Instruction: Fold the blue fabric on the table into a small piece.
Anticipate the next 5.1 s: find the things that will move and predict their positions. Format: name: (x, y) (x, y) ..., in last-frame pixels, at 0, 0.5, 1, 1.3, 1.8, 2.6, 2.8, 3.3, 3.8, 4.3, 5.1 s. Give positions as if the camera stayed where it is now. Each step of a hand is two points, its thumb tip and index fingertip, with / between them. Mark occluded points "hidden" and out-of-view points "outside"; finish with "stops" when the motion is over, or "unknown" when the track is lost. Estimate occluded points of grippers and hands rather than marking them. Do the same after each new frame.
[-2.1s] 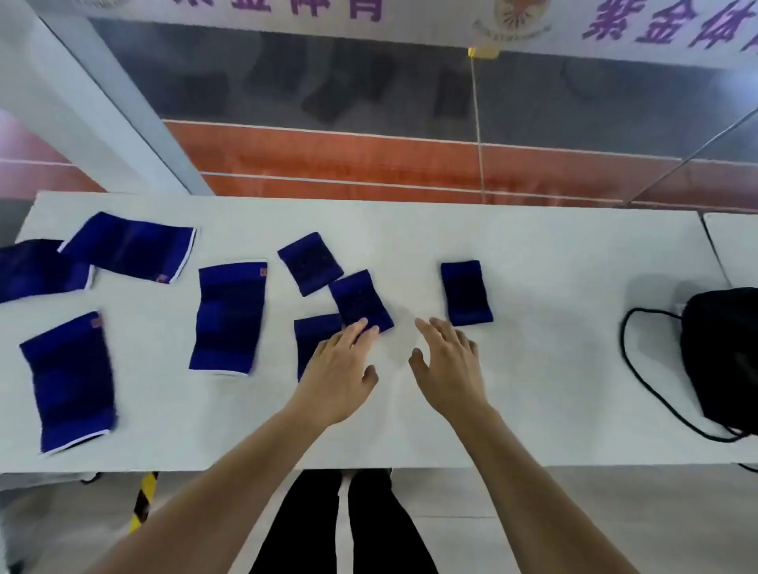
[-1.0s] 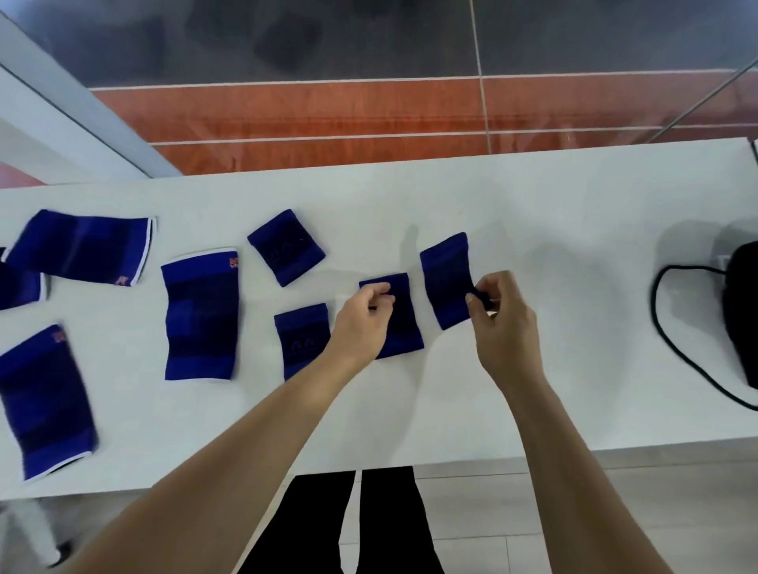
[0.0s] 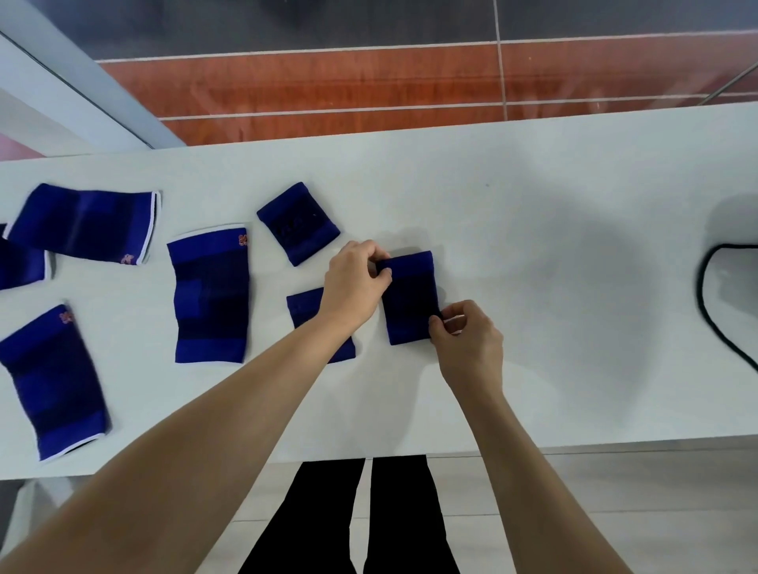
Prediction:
small blue wristband: (410, 297) (407, 297) (408, 304) (404, 303) (403, 291) (413, 291) (407, 290) (444, 232) stops
small blue wristband: hidden hidden hidden (411, 335) (404, 306) (413, 291) (407, 291) (444, 232) stops
small blue wristband: (298, 222) (298, 222) (298, 222) (298, 222) (298, 222) (298, 222) (298, 222) (298, 222) (298, 222) (304, 238) (345, 318)
small blue wristband: (315, 318) (315, 318) (315, 318) (315, 318) (315, 318) (315, 318) (315, 318) (315, 318) (315, 318) (385, 317) (370, 334)
left hand: (386, 269)/(387, 259) (399, 362)/(403, 318) (389, 357)/(391, 331) (391, 340)/(390, 323) (391, 318)/(380, 304) (389, 284)/(390, 278) (389, 295)/(391, 285) (424, 244)/(429, 228) (307, 275)/(311, 238) (294, 308)/(303, 269) (341, 311)/(345, 289)
right hand: (439, 316)/(443, 318) (438, 317)/(443, 328) (435, 321)/(438, 324) (446, 339)/(441, 305) (429, 309)/(425, 304) (430, 299)/(433, 279) (435, 295)/(428, 286) (456, 278)/(456, 242) (404, 287)/(399, 255) (392, 342)/(393, 316) (399, 343)/(403, 341)

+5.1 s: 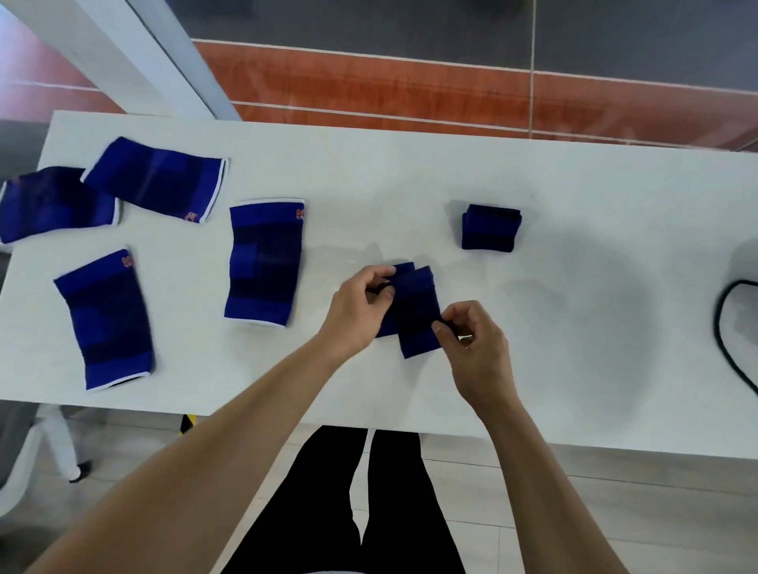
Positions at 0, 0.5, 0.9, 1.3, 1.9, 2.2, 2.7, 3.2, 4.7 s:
small blue wristband: (391, 296) hidden hidden hidden (392, 326) (394, 303) (393, 303) (415, 270) (428, 243)
small blue wristband: (416, 312) (392, 299) (393, 299) (388, 298) (392, 307) (394, 303) (393, 303) (415, 270) (428, 243)
blue sleeve with white trim: (265, 262) (265, 262) (265, 262) (265, 262) (265, 262) (265, 262) (265, 262) (265, 262) (292, 327)
left hand: (389, 289)/(395, 270) (374, 272)/(376, 268) (368, 279)/(370, 268) (374, 352)/(380, 319) (374, 334)/(378, 314) (373, 303)/(366, 286) (377, 299)/(373, 286) (398, 267)/(392, 257) (292, 382)/(287, 333)
right hand: (441, 324)/(446, 322) (421, 307)/(423, 307) (419, 307)/(431, 309) (415, 310)/(419, 313) (411, 338)/(408, 321) (416, 309)/(413, 306) (414, 310)/(416, 283) (427, 312)/(423, 278) (334, 362)/(322, 322)

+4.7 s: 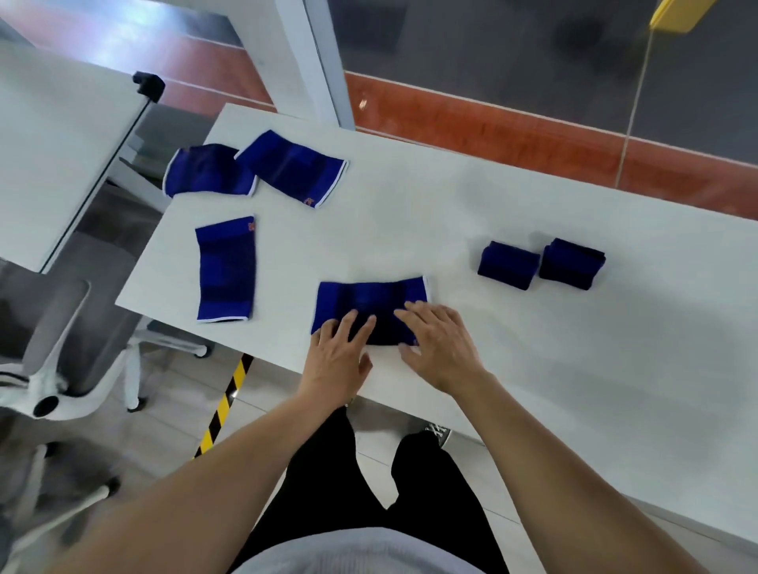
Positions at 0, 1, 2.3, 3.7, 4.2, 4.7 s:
blue sleeve with white trim: (370, 310) (360, 265) (371, 263) hidden hidden hidden
blue sleeve with white trim: (226, 269) (226, 269) (264, 292) (383, 262) stops
left hand: (360, 356)/(366, 313) (341, 190)/(348, 169) (259, 364)/(279, 317) (376, 210)/(392, 209) (379, 216)/(376, 205) (317, 321)/(350, 287)
right hand: (403, 347)/(399, 310) (391, 298)/(383, 294) (317, 317)/(316, 297) (400, 301)/(402, 302) (399, 309)/(409, 312) (393, 311)/(396, 323)

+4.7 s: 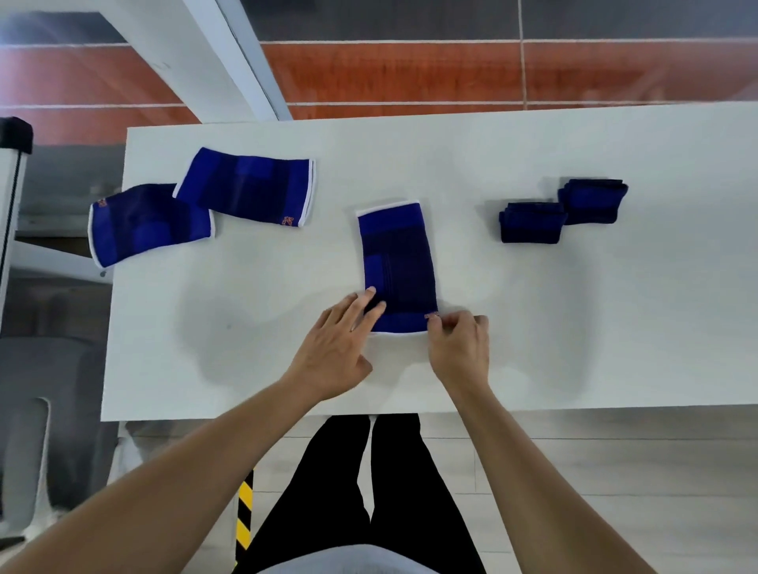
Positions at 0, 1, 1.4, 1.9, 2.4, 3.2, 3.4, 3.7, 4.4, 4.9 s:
blue sleeve with white trim: hidden (373, 360) (378, 314) (384, 309) (393, 289) (434, 226) stops
blue sleeve with white trim: (398, 267) (369, 318) (375, 317) (383, 310) (392, 289) (433, 226) stops
blue sleeve with white trim: (246, 187) (246, 187) (246, 187) (246, 187) (246, 187) (249, 186) (271, 208) (311, 267) (299, 296) (332, 276)
left hand: (356, 353)/(376, 304) (343, 356)/(345, 346) (341, 317)/(343, 324) (358, 316)/(358, 294) (373, 304)/(377, 266) (292, 246)/(285, 215) (304, 274)/(307, 244) (320, 349)/(331, 319) (220, 278)/(208, 265) (308, 304)/(319, 279)
right hand: (435, 314)/(440, 324) (407, 361)/(404, 345) (407, 320)/(409, 344) (406, 312)/(409, 330) (402, 319)/(398, 303) (446, 257)/(444, 240) (406, 275)/(402, 252) (348, 342)/(349, 310) (360, 327)/(352, 328) (372, 322)/(381, 315)

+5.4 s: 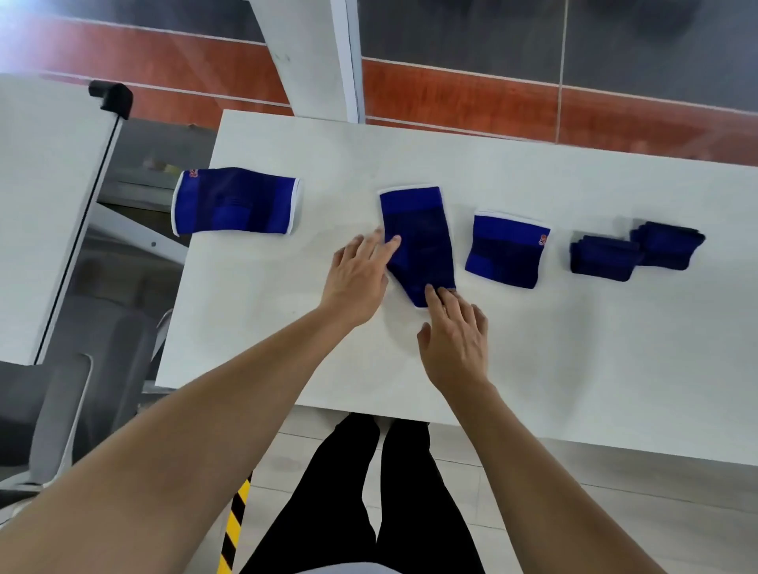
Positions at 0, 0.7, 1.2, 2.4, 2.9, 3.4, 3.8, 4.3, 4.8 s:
blue sleeve with white trim: (418, 244) (396, 251) (396, 251) (396, 251) hidden hidden hidden (399, 343) (386, 309)
blue sleeve with white trim: (236, 201) (236, 201) (265, 273) (395, 282) (397, 254) (398, 253) (395, 254) (393, 289) (383, 298)
left hand: (378, 267)/(391, 235) (349, 264)/(354, 246) (319, 311)/(316, 275) (365, 217)/(368, 215) (368, 198)/(370, 201) (366, 201)/(360, 191) (381, 320)/(385, 285) (363, 344)/(380, 317) (358, 314)/(357, 314)
right hand: (429, 327)/(435, 288) (418, 323)/(414, 291) (408, 326)/(406, 295) (435, 309)/(433, 303) (436, 282)/(438, 288) (436, 282)/(449, 288) (443, 294)/(444, 303) (456, 330)/(445, 317) (417, 313)/(416, 314)

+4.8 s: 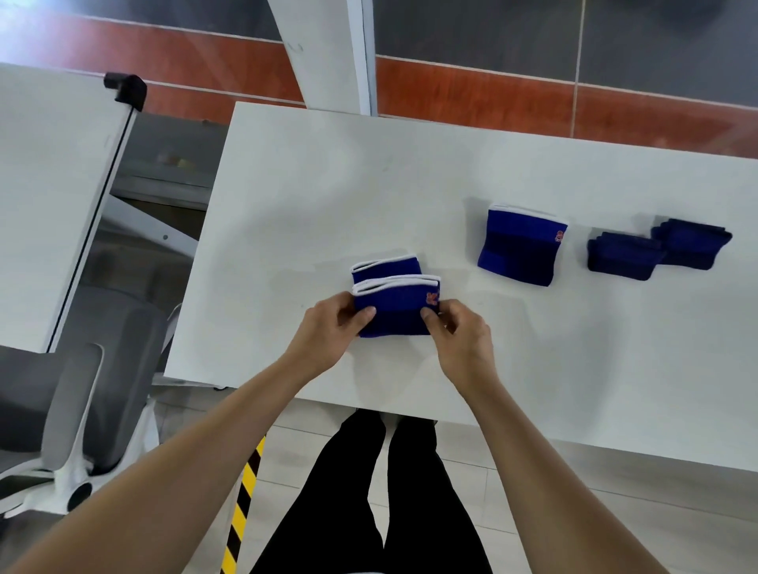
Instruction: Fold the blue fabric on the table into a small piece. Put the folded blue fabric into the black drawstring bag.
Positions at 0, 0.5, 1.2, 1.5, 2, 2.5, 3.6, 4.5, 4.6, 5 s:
small blue wristband: (690, 243) (690, 243) (690, 243) (690, 243) (690, 243) (690, 243) (687, 241) (751, 298) outside outside
small blue wristband: (690, 243) (690, 243) (690, 243) (690, 243) (690, 243) (690, 243) (687, 241) (751, 298) outside outside
small blue wristband: (623, 256) (623, 256) (623, 256) (623, 256) (623, 256) (623, 256) (628, 256) (668, 306) (720, 315) outside
small blue wristband: (623, 256) (623, 256) (623, 256) (623, 256) (623, 256) (623, 256) (628, 256) (668, 306) (720, 315) outside
blue sleeve with white trim: (397, 304) (388, 291) (382, 284) (398, 296) (530, 248) (539, 241) (527, 238) stops
blue sleeve with white trim: (394, 292) (388, 291) (382, 284) (398, 296) (530, 248) (539, 241) (527, 238) stops
left hand: (369, 308)/(368, 309) (358, 280)/(349, 301) (357, 291)/(347, 297) (376, 303)/(375, 305) (500, 254)/(491, 253) (520, 243)/(522, 215) (627, 261)/(640, 217) (681, 322)/(680, 292) (730, 332)/(732, 301) outside
right hand: (429, 308)/(427, 309) (417, 280)/(422, 292) (414, 289)/(420, 291) (431, 291)/(429, 295) (568, 250)/(564, 254) (563, 243)/(561, 253) (693, 255)/(699, 211) outside outside outside

